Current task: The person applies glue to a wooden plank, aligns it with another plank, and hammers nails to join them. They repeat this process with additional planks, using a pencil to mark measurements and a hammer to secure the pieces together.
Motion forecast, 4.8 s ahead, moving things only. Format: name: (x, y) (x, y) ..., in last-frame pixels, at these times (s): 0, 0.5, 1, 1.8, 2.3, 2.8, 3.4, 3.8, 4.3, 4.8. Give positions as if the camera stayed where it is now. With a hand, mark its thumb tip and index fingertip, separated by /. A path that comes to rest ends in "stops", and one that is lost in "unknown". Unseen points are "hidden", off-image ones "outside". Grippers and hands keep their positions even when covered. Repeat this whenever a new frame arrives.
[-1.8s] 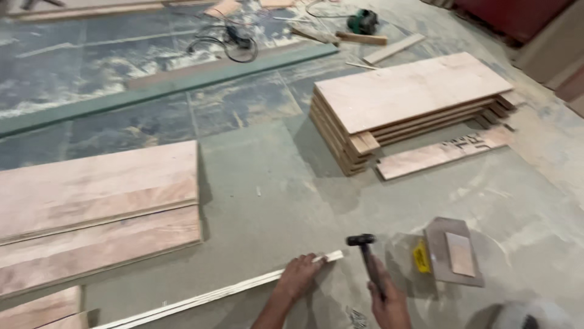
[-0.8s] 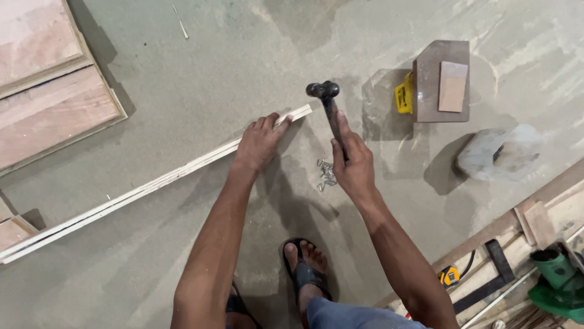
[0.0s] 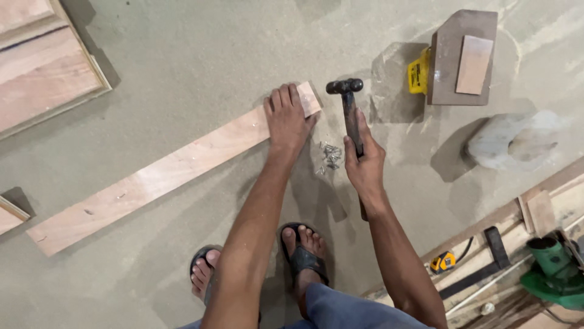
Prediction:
ball-peen hammer: (353, 135) (346, 106) (335, 92) (344, 127) (336, 122) (315, 139) (313, 150) (307, 145) (250, 165) (228, 171)
narrow doubled plywood plank: (178, 168) (178, 168) (180, 168) (182, 167) (182, 168) (175, 172) (193, 157) (275, 100) (259, 114) (253, 115)
left hand: (318, 116)/(291, 84) (287, 118)/(282, 87) (292, 120)/(282, 88) (298, 144)/(294, 115) (276, 150)/(266, 120) (231, 172)/(184, 141) (217, 153)/(201, 129) (247, 135)/(233, 105) (189, 176)/(174, 163) (183, 176)/(180, 166)
right hand: (347, 138)/(360, 109) (345, 119)/(342, 84) (336, 105)/(332, 71) (341, 139)/(346, 112) (334, 127)/(337, 98) (316, 147)/(314, 115) (311, 158)/(314, 125) (303, 152)/(312, 110) (258, 186)/(255, 165) (238, 186)/(236, 170)

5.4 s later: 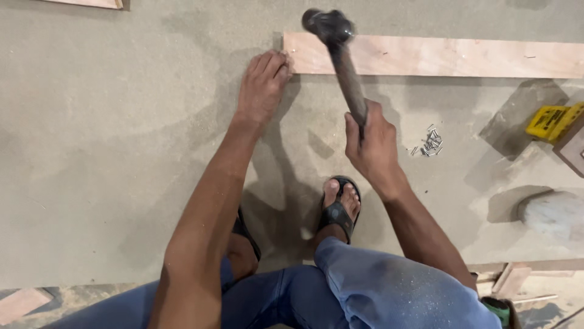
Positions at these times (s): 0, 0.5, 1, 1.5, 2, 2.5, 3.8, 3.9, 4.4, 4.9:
ball-peen hammer: (352, 91) (363, 86) (366, 93) (378, 115) (337, 101) (339, 100) (434, 113) (410, 107) (400, 107) (418, 130)
narrow doubled plywood plank: (438, 57) (441, 59) (444, 61) (444, 61) (443, 63) (444, 62) (446, 61) (445, 62) (447, 63) (424, 62)
left hand: (284, 73)/(286, 62) (276, 78)/(285, 61) (280, 112)/(273, 80) (278, 113)/(272, 80) (296, 80)/(283, 40) (286, 67)/(296, 37) (341, 106)/(351, 73) (344, 106)/(351, 76) (345, 103)/(354, 72) (323, 67)/(336, 27)
right hand: (348, 117)/(361, 107) (356, 116)/(369, 105) (351, 115)/(365, 102) (347, 118)/(363, 107) (329, 107)/(343, 98) (330, 110)/(344, 100) (400, 130)/(412, 125) (394, 124)/(405, 121) (385, 119)/(398, 115) (399, 139)/(407, 137)

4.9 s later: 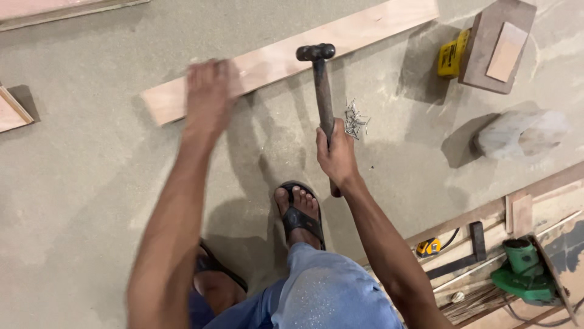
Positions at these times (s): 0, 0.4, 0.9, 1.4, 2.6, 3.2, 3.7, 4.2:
ball-peen hammer: (326, 114) (326, 113) (285, 104) (287, 86) (375, 61) (372, 77) stops
narrow doubled plywood plank: (292, 57) (182, 105) (162, 111) (166, 108) (172, 106) (169, 112) (180, 103) (170, 107)
left hand: (229, 95)/(221, 58) (154, 135)/(134, 98) (240, 119)/(229, 81) (240, 115)/(233, 79) (259, 85)/(245, 47) (307, 49)/(285, 12) (171, 138)/(118, 107) (76, 190)/(31, 161)
right hand: (319, 128)/(327, 123) (320, 125)/(325, 122) (284, 112)/(292, 105) (290, 108)/(299, 99) (367, 73)/(384, 51) (327, 68)/(307, 25) (326, 66)/(304, 33) (316, 64)/(305, 31)

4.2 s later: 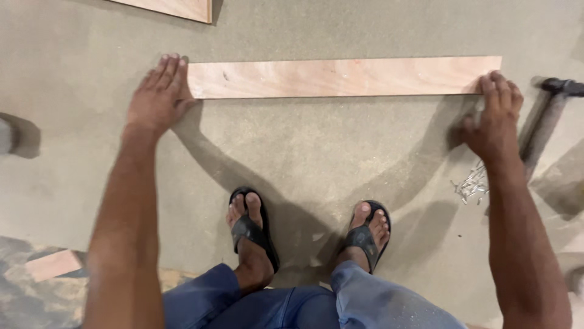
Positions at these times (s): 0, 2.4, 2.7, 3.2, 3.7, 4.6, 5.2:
narrow doubled plywood plank: (338, 78) (384, 95) (353, 86) (304, 73) (303, 72) (308, 79) (311, 80)
red pencil: hidden hidden (503, 281) (359, 89) (318, 72) (366, 80) (440, 99)
left hand: (202, 97)/(187, 53) (278, 102)/(288, 81) (281, 101)/(286, 70) (280, 100)/(289, 70) (272, 98)/(270, 65) (269, 97)/(269, 65) (272, 101)/(272, 71)
right hand: (470, 113)/(484, 79) outside (488, 265)/(507, 261) (364, 88)/(347, 79) (301, 76)/(293, 67) (346, 79)/(339, 73) (422, 87)/(423, 66)

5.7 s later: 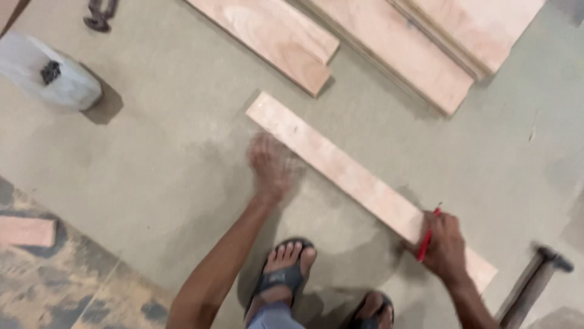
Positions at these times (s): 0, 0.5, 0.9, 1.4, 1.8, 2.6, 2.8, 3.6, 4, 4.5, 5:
narrow doubled plywood plank: (367, 190) outside outside hidden hidden outside stops
red pencil: (428, 234) (313, 38) (311, 48) (422, 194) (441, 217) (484, 267) (476, 244) (455, 212) (450, 215) (421, 219) (454, 211)
left hand: (292, 162)/(274, 140) (266, 136)/(246, 120) (271, 146)/(253, 131) (380, 184)/(382, 160) (430, 263)/(430, 262) (440, 238)/(453, 244) (459, 230)/(460, 231) (410, 168)/(392, 194) (404, 164)/(395, 187) (423, 174)/(445, 181) (452, 179)/(464, 183)
right hand: (403, 241)/(426, 210) (288, 55)/(313, 14) (289, 67)/(303, 21) (406, 188)/(424, 166) (487, 270)/(504, 260) (502, 251)/(484, 230) (493, 227)/(466, 207) (459, 187)/(448, 171) (453, 191)/(451, 174) (419, 201)/(424, 177) (464, 195)/(456, 177)

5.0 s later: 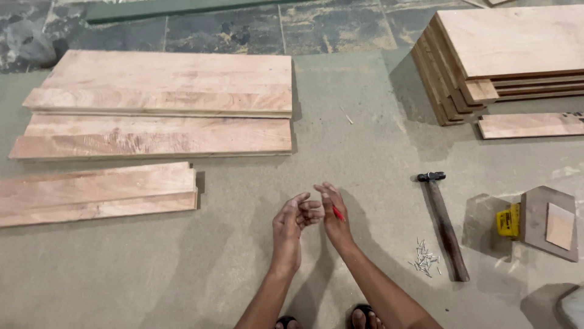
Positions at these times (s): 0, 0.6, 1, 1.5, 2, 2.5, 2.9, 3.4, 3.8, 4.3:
red pencil: (335, 209) (324, 211) (326, 211) (327, 210) (323, 209) (322, 211) (322, 211) (321, 211) (307, 223) (307, 219)
left hand: (293, 202)/(309, 195) (285, 205)/(299, 200) (283, 207)/(298, 201) (280, 207)/(295, 202) (278, 207)/(292, 203) (274, 207)/(289, 204) (274, 207)/(289, 204) (277, 208)/(282, 199) (280, 209)/(290, 201) (265, 198)/(288, 206)
right hand: (328, 196)/(320, 187) (310, 210)/(305, 209) (310, 212)/(308, 217) (312, 213)/(305, 213) (307, 211)/(302, 205) (308, 214)/(301, 213) (306, 216)/(300, 218) (301, 219)/(295, 208) (294, 223)/(283, 211) (288, 221)/(284, 213)

